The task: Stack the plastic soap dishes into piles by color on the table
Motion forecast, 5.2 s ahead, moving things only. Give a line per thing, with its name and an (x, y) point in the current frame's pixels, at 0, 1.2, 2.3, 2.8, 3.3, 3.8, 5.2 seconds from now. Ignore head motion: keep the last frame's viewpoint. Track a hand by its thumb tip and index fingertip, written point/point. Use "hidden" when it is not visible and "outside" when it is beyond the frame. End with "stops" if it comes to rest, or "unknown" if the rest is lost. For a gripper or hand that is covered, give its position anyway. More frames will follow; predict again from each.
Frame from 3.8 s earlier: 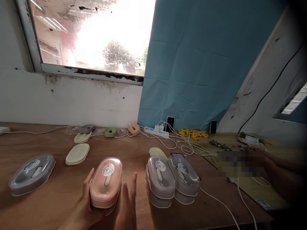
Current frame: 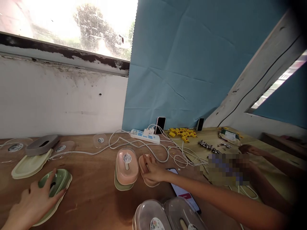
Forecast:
small green soap dish: (56, 183) hidden (40, 203) (42, 202) (37, 210) (33, 210) (40, 209)
small pink soap dish: (149, 169) (140, 154) (94, 207) (94, 207) (89, 212) (89, 217) (90, 217)
clear lid with sticker: (62, 149) (62, 149) (60, 146) (47, 189) (42, 198) (38, 201) (45, 198)
clear lid with sticker: (101, 141) (101, 141) (98, 141) (79, 165) (85, 208) (85, 213) (88, 209)
right hand: (143, 178)/(144, 155) (134, 155)/(137, 135) (89, 146)/(95, 133) (68, 183)/(74, 149) outside/(72, 190) outside/(72, 197) outside/(67, 222)

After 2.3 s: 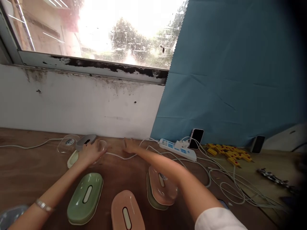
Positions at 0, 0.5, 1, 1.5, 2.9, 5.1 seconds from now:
small green soap dish: (86, 197) (88, 198) (85, 205) (84, 205) (89, 206) (122, 199)
small pink soap dish: (128, 213) (128, 213) (124, 223) (123, 228) (126, 229) (145, 185)
small grey soap dish: (85, 141) (85, 141) (85, 141) (85, 141) (85, 141) (72, 186)
clear lid with sticker: (100, 148) (90, 187) (87, 196) (86, 199) (92, 197) (121, 193)
clear lid with sticker: (127, 147) (116, 171) (122, 221) (122, 226) (126, 223) (145, 180)
left hand: (106, 151)/(98, 143) (100, 186)/(92, 172) (96, 191)/(88, 176) (94, 196)/(86, 179) (97, 195)/(93, 177) (79, 171)/(79, 168)
right hand: (122, 151)/(126, 139) (112, 189)/(114, 154) outside/(112, 195) outside/(112, 202) outside/(110, 229) outside

